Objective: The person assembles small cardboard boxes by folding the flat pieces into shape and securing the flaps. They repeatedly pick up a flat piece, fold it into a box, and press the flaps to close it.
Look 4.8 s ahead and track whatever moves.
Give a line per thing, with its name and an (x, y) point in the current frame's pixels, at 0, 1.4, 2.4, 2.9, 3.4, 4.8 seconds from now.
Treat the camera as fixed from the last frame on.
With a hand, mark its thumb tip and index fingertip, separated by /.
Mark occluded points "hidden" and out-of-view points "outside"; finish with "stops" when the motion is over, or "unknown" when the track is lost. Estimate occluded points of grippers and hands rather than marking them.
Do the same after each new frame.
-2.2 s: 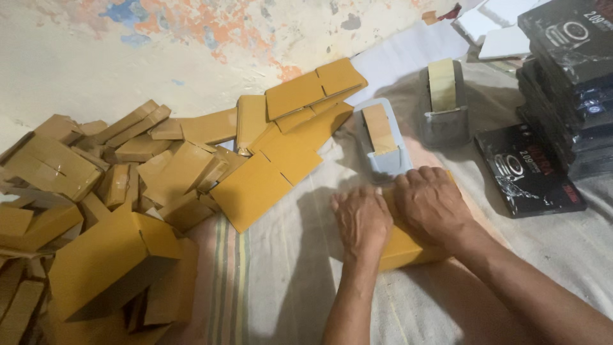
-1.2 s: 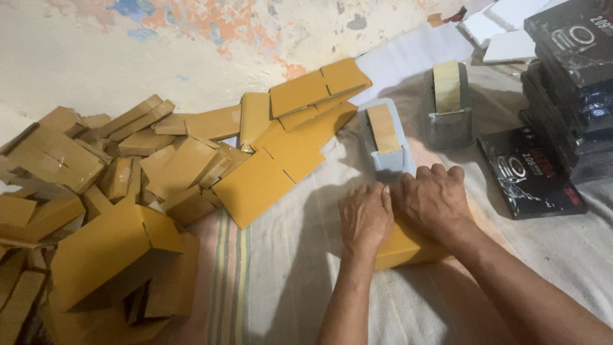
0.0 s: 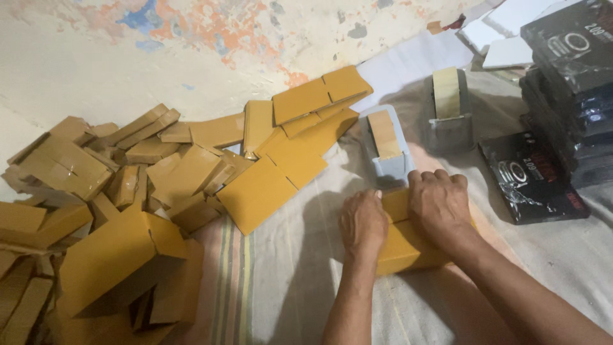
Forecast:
left hand: (378, 193)/(375, 199) (407, 263)/(379, 211) (399, 261)/(360, 215) (429, 256)/(407, 211) (388, 221)/(366, 201) (364, 203)/(363, 209)
right hand: (412, 190)/(416, 186) (428, 249)/(426, 190) (422, 259)/(431, 189) (426, 260)/(430, 190) (408, 252)/(431, 191) (438, 212)/(446, 176)

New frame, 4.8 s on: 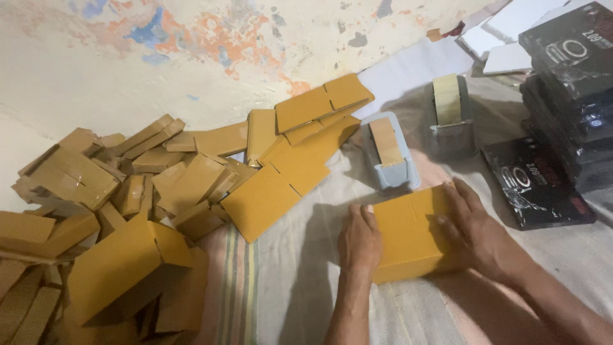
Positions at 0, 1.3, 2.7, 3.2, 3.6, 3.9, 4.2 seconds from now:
left hand: (368, 210)/(366, 215) (365, 209)/(362, 214) (391, 207)/(376, 208) (384, 210)/(375, 198) (382, 208)/(374, 200) (384, 209)/(373, 204) (384, 208)/(375, 207)
right hand: (442, 218)/(449, 182) (386, 277)/(376, 223) (415, 211)/(427, 181) (426, 203)/(434, 185) (422, 206)/(435, 187) (420, 207)/(438, 191) (427, 207)/(437, 187)

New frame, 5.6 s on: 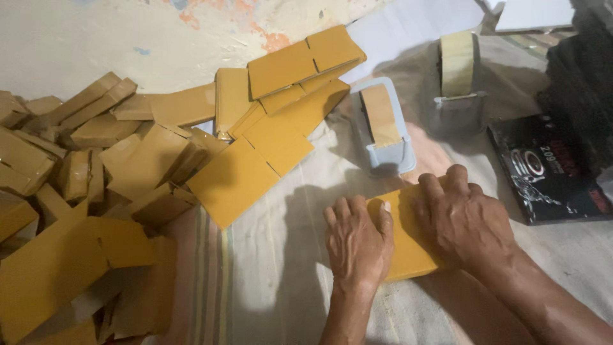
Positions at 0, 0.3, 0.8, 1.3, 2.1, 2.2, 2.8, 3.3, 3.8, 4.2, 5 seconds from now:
left hand: (385, 206)/(363, 207) (381, 203)/(364, 209) (381, 206)/(371, 210) (377, 209)/(372, 210) (375, 234)/(358, 200) (372, 235)/(356, 201) (383, 201)/(372, 204) (390, 212)/(384, 181) (379, 203)/(371, 194) (390, 209)/(368, 190) (404, 275)/(377, 210)
right hand: (413, 207)/(435, 194) (422, 207)/(432, 187) (423, 208)/(434, 180) (438, 203)/(442, 192) (387, 240)/(386, 194) (378, 246)/(374, 196) (402, 212)/(407, 180) (413, 208)/(408, 168) (404, 214)/(418, 175) (416, 209)/(413, 173) (398, 250)/(398, 200)

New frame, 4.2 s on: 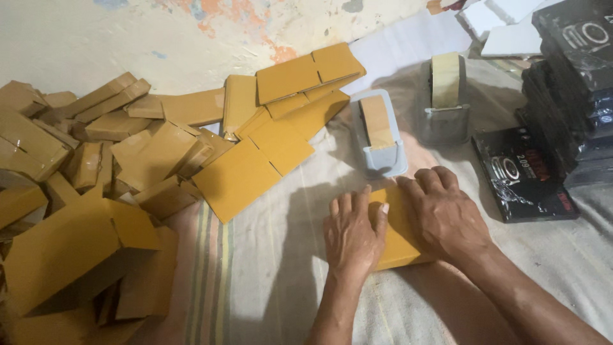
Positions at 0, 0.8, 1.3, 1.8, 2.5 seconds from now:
left hand: (383, 208)/(364, 191) (395, 271)/(372, 208) (402, 253)/(370, 205) (374, 217)/(353, 193) (360, 202)/(353, 194)
right hand: (407, 209)/(405, 177) (390, 245)/(391, 199) (379, 265)/(389, 204) (391, 216)/(400, 179) (417, 186)/(421, 176)

